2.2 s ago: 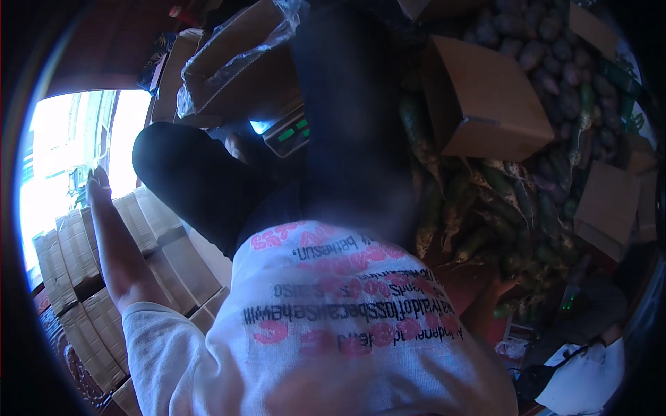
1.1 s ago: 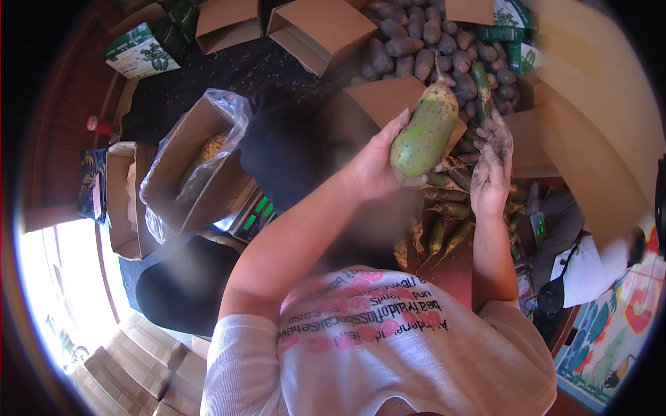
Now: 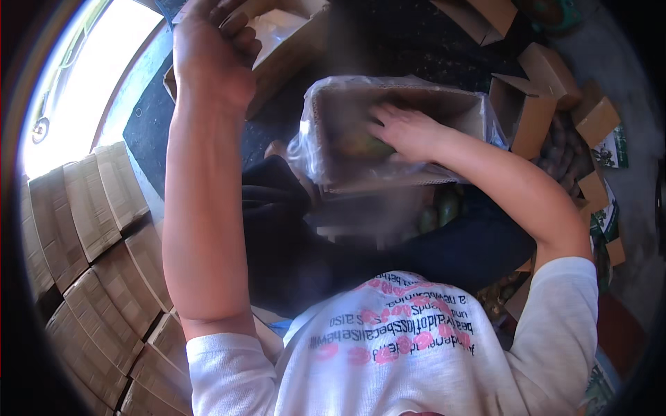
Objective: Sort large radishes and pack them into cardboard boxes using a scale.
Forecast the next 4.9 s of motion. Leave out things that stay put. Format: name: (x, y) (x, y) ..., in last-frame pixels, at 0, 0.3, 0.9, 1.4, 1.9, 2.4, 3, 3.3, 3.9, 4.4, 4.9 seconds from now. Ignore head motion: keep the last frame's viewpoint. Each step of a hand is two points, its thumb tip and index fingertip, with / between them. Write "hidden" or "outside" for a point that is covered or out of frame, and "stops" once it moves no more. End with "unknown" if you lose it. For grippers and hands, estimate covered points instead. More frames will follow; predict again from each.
smooth green radish: (364, 140) (380, 138) (380, 138) (380, 138) (372, 137) (501, 136) (429, 133) (415, 138) (421, 137) (427, 127) hidden
green radish with long root: hidden hidden hidden hidden hidden (371, 140) (371, 140) (371, 140) (371, 140) (352, 141) (385, 130)
left hand: (223, 5)/outside (181, 24)/(190, 19) (142, 129)/(138, 128) (152, 81)/(152, 71) (365, 176)/(349, 161) (360, 195)/(354, 176) (383, 196)/(392, 177) (386, 200)/(393, 178) (384, 202)/(393, 177) (385, 201)/(392, 177) (385, 202)/(388, 196)
right hand: (396, 155)/(368, 119) (465, 118)/(452, 86) (552, 277)/(553, 268) (582, 213)/(582, 197) (398, 158)/(384, 120) (529, 170)/(520, 114) (453, 158)/(438, 122) (431, 145)/(425, 127) (443, 138)/(435, 129) (362, 149)/(343, 140) (405, 139)/(381, 113)

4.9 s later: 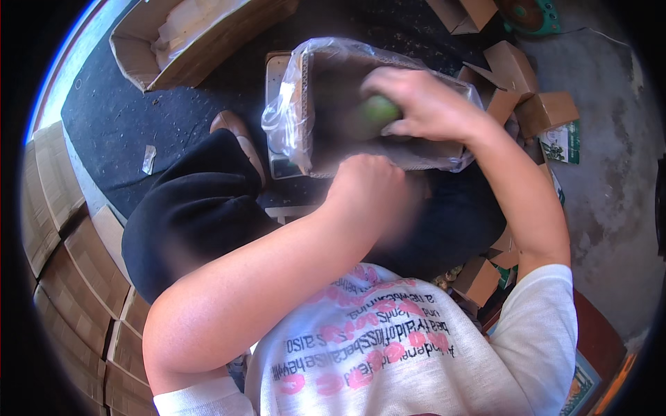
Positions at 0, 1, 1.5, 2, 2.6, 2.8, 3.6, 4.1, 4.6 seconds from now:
cardboard packing box: (373, 109) (362, 92) (328, 91) (378, 105) (372, 118) (359, 116) (365, 119) (376, 122) (410, 122)
clear plastic liner bag: (369, 106) (395, 80) (374, 56) (389, 99) (373, 112) (357, 111) (365, 113) (375, 115) (416, 122)
smooth green radish: hidden hidden hidden hidden (383, 125) (382, 126) (399, 132) (416, 133) (435, 134)
green radish with long root: (377, 112) (487, 304) (399, 275) hidden hidden hidden hidden hidden hidden
left hand: (369, 194)/(371, 186) (384, 111)/(382, 89) (349, 87)/(367, 74) (378, 134)/(369, 113) (324, 148)/(325, 143) (319, 155)/(316, 150) (320, 155)/(320, 149) (304, 158)/(315, 148) (306, 148)/(316, 140)
right hand: (395, 124)/(372, 93) (470, 324)/(474, 305) (390, 284)/(395, 282) (509, 269)/(512, 263) (392, 118)/(378, 116) (396, 123)/(378, 122) (417, 129)/(395, 123) (387, 128)/(372, 127) (448, 126)/(432, 114)

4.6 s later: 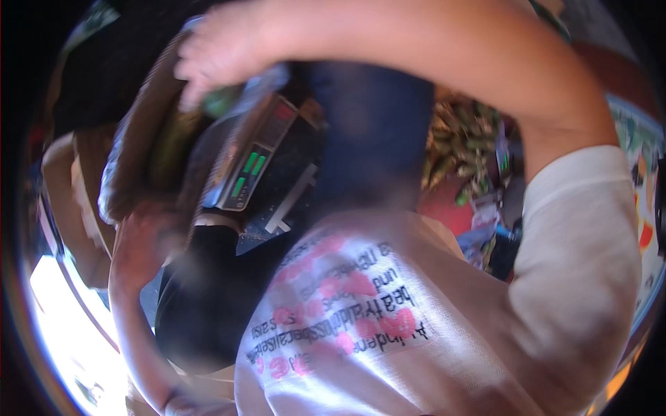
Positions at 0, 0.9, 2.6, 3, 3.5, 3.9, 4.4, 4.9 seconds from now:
clear plastic liner bag: (182, 135) (195, 123) stops
large muddy green radish: hidden hidden (475, 161) (502, 152) (499, 135) (510, 127) (518, 133) (508, 144)
left hand: (172, 239)/(172, 225) (144, 224)/(143, 193) unknown
right hand: (211, 85)/(196, 95) (421, 189)/(420, 192) (474, 164)/(485, 157) (517, 141)/(508, 131) (495, 145)/(504, 131) (528, 123)/(517, 110) (529, 142)/(519, 125) (514, 163)/(503, 127)

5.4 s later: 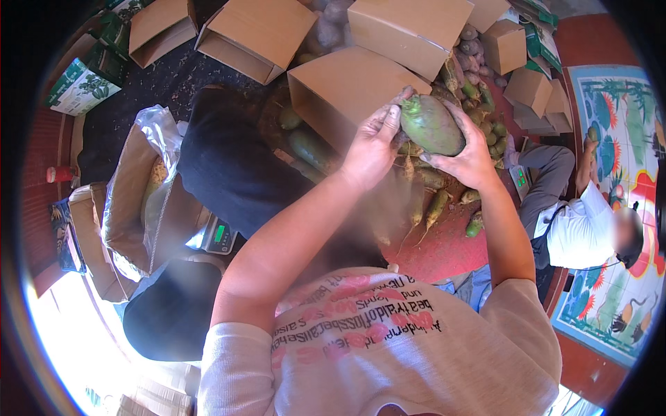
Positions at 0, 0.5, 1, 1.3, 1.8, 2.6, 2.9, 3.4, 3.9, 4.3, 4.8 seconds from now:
cardboard packing box: (151, 196) (151, 196) (151, 196) (151, 196) (151, 196) (151, 196) (151, 196) (151, 196) (151, 196) (141, 210) (140, 209)
clear plastic liner bag: (154, 185) (154, 185) (154, 185) (154, 185) (154, 185) (154, 185) (154, 185) (154, 185) (154, 185) (144, 207) (146, 203)
large muddy green radish: (431, 125) (399, 93) (381, 99) (388, 111) (167, 35) (57, 241) (61, 262) (64, 275) (57, 218) (139, 220) (165, 207)
left hand: (401, 109)/(412, 93) (404, 108)/(374, 67) (399, 133)/(368, 66) (400, 141)/(374, 78) (112, 114)/(152, 38) (55, 266)/(54, 230) (65, 286)/(57, 256) (67, 294)/(63, 273) (66, 280)/(68, 272) (102, 246)/(98, 237) (115, 240)/(110, 228)
right hand: (430, 158)/(442, 102) (468, 142)/(464, 93) (386, 113)/(381, 67) (399, 83)/(391, 75) (490, 27)/outside (73, 242)/(40, 212) (78, 270)/(52, 239) (81, 283)/(54, 255) (63, 224)/(52, 201) (145, 209)/(128, 206) (172, 199)/(158, 183)

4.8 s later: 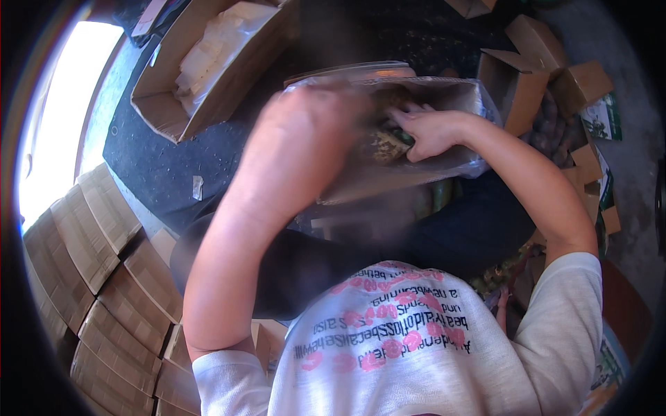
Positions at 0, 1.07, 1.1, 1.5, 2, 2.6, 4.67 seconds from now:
clear plastic liner bag: (395, 137) (382, 123) (381, 123) (383, 126) (392, 131) (397, 141) (402, 162)
left hand: (343, 130)/(350, 108) (382, 141)/(376, 138) (379, 142)/(374, 140) (374, 139)/(368, 139) (376, 145)/(370, 141) (210, 95)/(202, 78) (408, 167)/(412, 147)
right hand: (410, 163)/(386, 111) (435, 131)/(422, 123) (435, 130)/(423, 120) (439, 143)/(424, 122) (436, 129)/(425, 118) (537, 119)/(552, 93) (402, 172)/(393, 120)

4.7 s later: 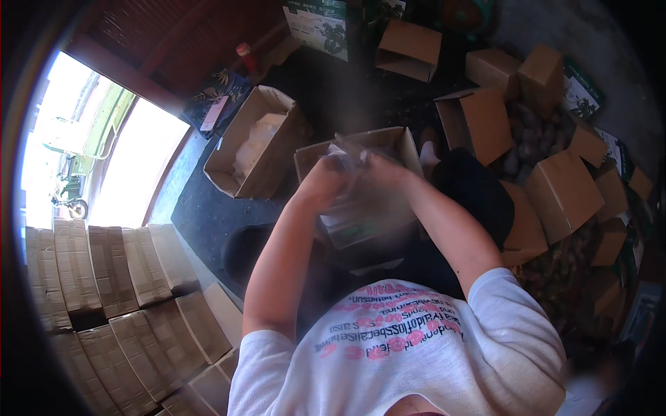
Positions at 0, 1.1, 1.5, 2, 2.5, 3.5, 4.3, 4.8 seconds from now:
cardboard packing box: (359, 172) (359, 172) (359, 172) (359, 172) (359, 172) (347, 167) (250, 201) (233, 330)
clear plastic liner bag: (352, 172) (367, 165) (357, 163) (353, 165) (366, 169) (351, 172) (249, 204) (239, 331)
left hand: (354, 173)/(358, 163) (327, 170)/(327, 165) (323, 163)/(326, 153) (343, 160)/(344, 151) (348, 168)/(346, 169) (300, 143)/(276, 148) (232, 235)/(235, 242) (211, 353)/(210, 358)
right hand: (354, 178)/(342, 151) (402, 149)/(398, 150) (385, 156)/(383, 148) (360, 168)/(353, 148) (376, 151)/(379, 150) (387, 145)/(400, 132) (279, 141)/(291, 125) (250, 309)/(249, 303)

